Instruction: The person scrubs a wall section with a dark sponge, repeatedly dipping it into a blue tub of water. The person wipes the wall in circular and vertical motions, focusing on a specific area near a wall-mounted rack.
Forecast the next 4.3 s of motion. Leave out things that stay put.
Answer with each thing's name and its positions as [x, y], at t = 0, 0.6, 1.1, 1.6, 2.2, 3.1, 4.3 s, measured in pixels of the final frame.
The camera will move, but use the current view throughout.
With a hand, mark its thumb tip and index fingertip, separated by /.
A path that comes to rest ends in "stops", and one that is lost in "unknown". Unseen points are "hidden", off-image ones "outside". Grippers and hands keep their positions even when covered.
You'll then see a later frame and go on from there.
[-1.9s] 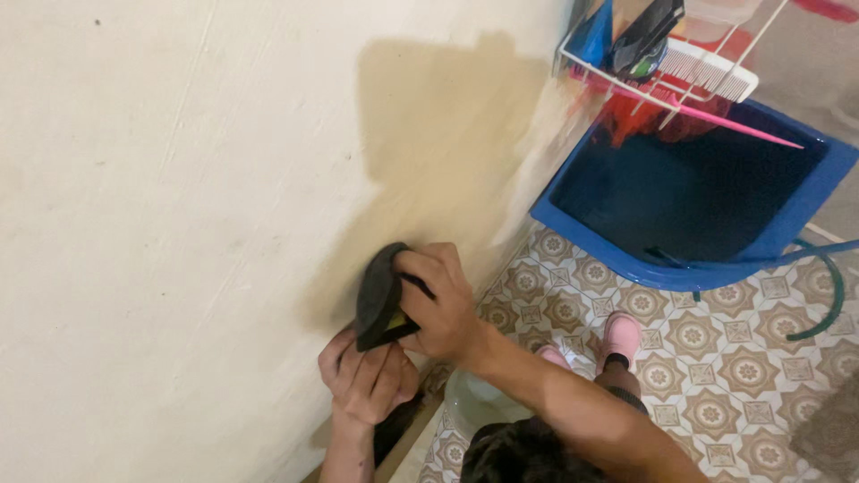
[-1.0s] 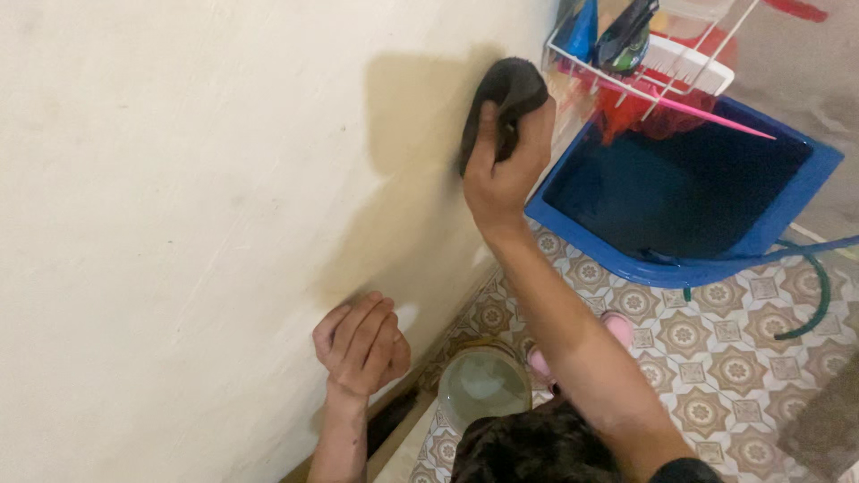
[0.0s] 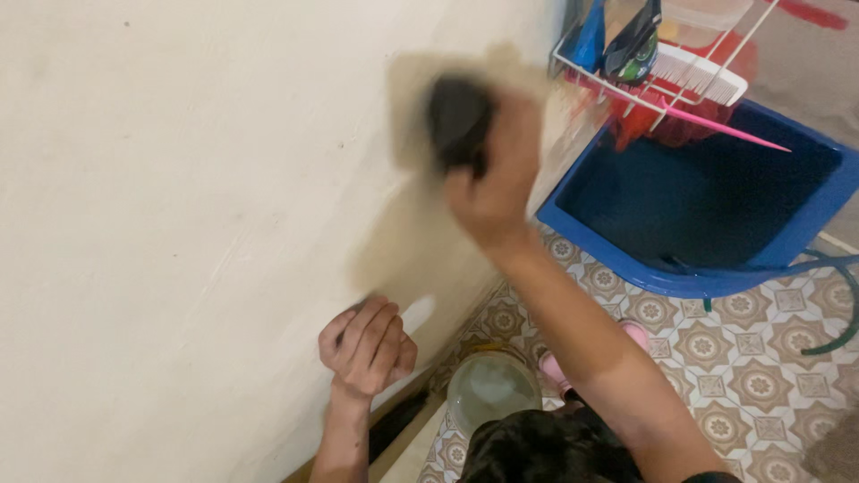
dark sponge: [460, 123] [489, 97] [459, 129] [505, 64] [371, 210] [403, 189] [353, 296]
left hand: [391, 325]/[398, 320] [393, 321]/[400, 317] [391, 317]/[398, 315] [391, 317]/[398, 315] [397, 320]/[398, 316] [398, 322]/[396, 315] [326, 363]/[339, 360]
right hand: [462, 151]/[481, 103] [473, 102]/[497, 86] [448, 143]/[459, 126] [475, 90]/[490, 76] [377, 193]/[399, 177] [381, 180]/[387, 154] [351, 296]/[348, 282]

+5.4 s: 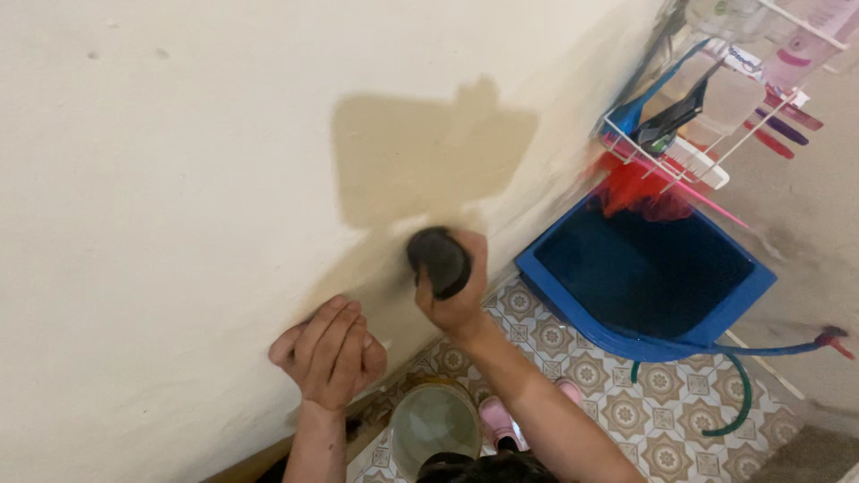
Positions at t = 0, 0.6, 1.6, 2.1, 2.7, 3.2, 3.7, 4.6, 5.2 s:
dark sponge: [439, 260] [467, 241] [641, 389] [700, 372] [676, 338] [627, 312] [605, 377] [587, 314] [570, 261]
left hand: [354, 326]/[364, 320] [356, 327]/[366, 319] [361, 315]/[346, 304] [416, 344]/[411, 327] outside/[532, 473] outside outside [479, 358]/[487, 349] [449, 343]/[443, 334]
right hand: [426, 256]/[448, 236] [454, 235]/[468, 222] [645, 375]/[633, 369] [694, 360]/[700, 358] [670, 333]/[680, 329] [619, 309]/[619, 302] [613, 366]/[590, 360] [588, 304]/[585, 293] [568, 251]/[565, 247]

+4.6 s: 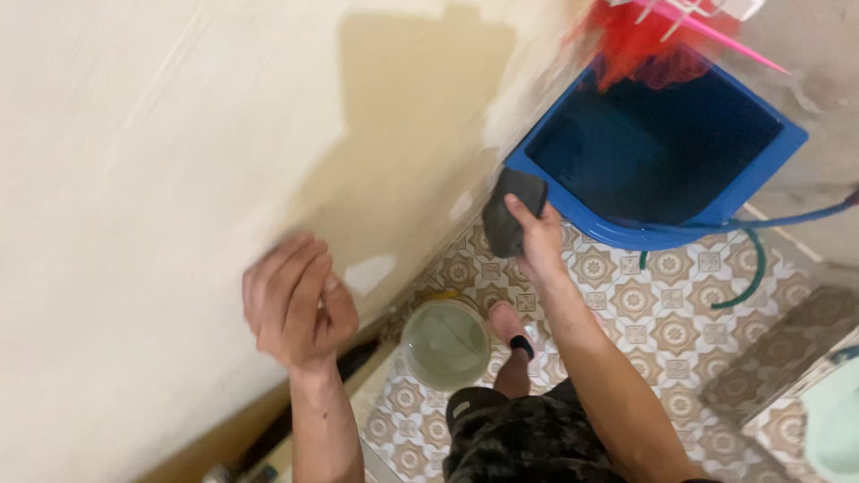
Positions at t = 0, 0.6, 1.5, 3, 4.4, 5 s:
dark sponge: [513, 211] [487, 156] [468, 155] [472, 141] [507, 77] [460, 117]
left hand: [315, 267]/[324, 257] [315, 258]/[310, 250] [381, 226]/[395, 224] [386, 210]/[398, 206] stops
right hand: [512, 200]/[511, 190] [482, 145]/[482, 141] [466, 141]/[478, 140] [466, 127]/[474, 116] [504, 51]/[509, 56] [447, 101]/[465, 82]

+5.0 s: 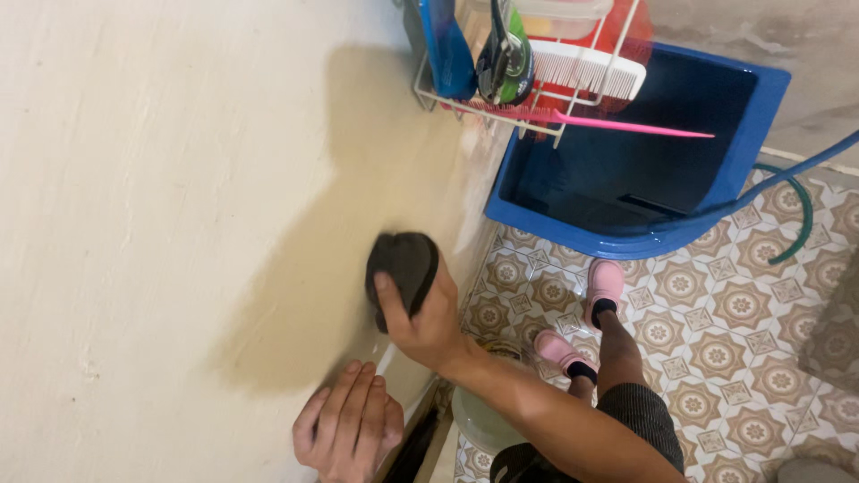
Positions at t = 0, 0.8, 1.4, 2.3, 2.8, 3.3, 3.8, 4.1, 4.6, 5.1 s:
dark sponge: [401, 275] [460, 149] [464, 149] [428, 184] [393, 237] [381, 269] [374, 262] [401, 180] [393, 201] [384, 227]
right hand: [381, 266]/[393, 236] [460, 131]/[466, 132] [462, 154]/[468, 162] [422, 200]/[427, 194] [382, 272]/[380, 243] [371, 312]/[375, 285] [362, 314]/[371, 285] [382, 245]/[397, 227] [382, 264]/[391, 246] [360, 261]/[369, 239]

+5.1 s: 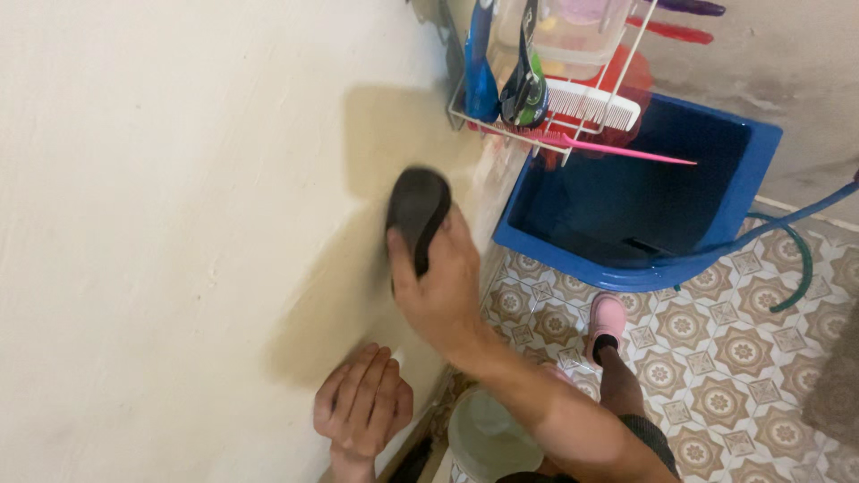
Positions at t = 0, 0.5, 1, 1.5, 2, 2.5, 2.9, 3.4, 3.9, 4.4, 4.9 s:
dark sponge: [417, 215] [365, 282] [404, 244] [466, 197] [466, 212] [472, 199] [463, 185] [469, 171] [440, 219] [438, 173] [430, 155]
right hand: [394, 242]/[403, 225] [357, 264]/[367, 246] [385, 250]/[412, 225] [454, 192]/[466, 180] [450, 198]/[460, 187] [463, 179]/[472, 166] [452, 179]/[458, 162] [456, 174]/[457, 156] [433, 188]/[436, 163] [421, 167]/[427, 149] [411, 147]/[420, 126]

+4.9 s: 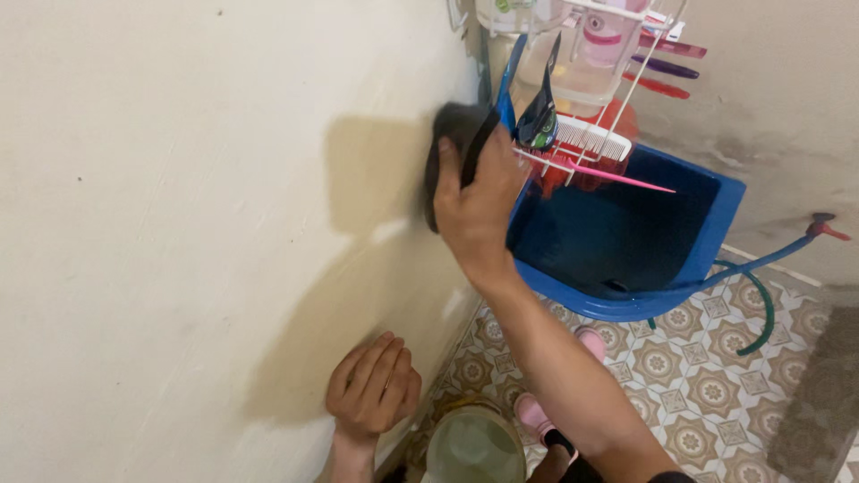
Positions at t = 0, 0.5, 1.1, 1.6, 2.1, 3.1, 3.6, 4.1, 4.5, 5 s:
dark sponge: [459, 154] [427, 200] [440, 244] [451, 168] [438, 231] [601, 451] [678, 444] [723, 379] [704, 306] [712, 268]
left hand: [399, 359]/[405, 354] [401, 361]/[406, 354] [399, 365]/[404, 360] [395, 371]/[402, 363] [425, 382]/[430, 369] [553, 409]/[563, 412] [645, 384]/[647, 386] [668, 374]/[652, 371] [612, 476]/[602, 478] [621, 482]/outside
right hand: [443, 145]/[453, 127] [414, 190]/[423, 170] [431, 225]/[435, 210] [442, 170]/[454, 168] [431, 212]/[437, 196] [601, 432]/[581, 398] [677, 445]/[664, 398] [722, 373]/[706, 363] [699, 294]/[695, 288] [711, 259]/[715, 254]

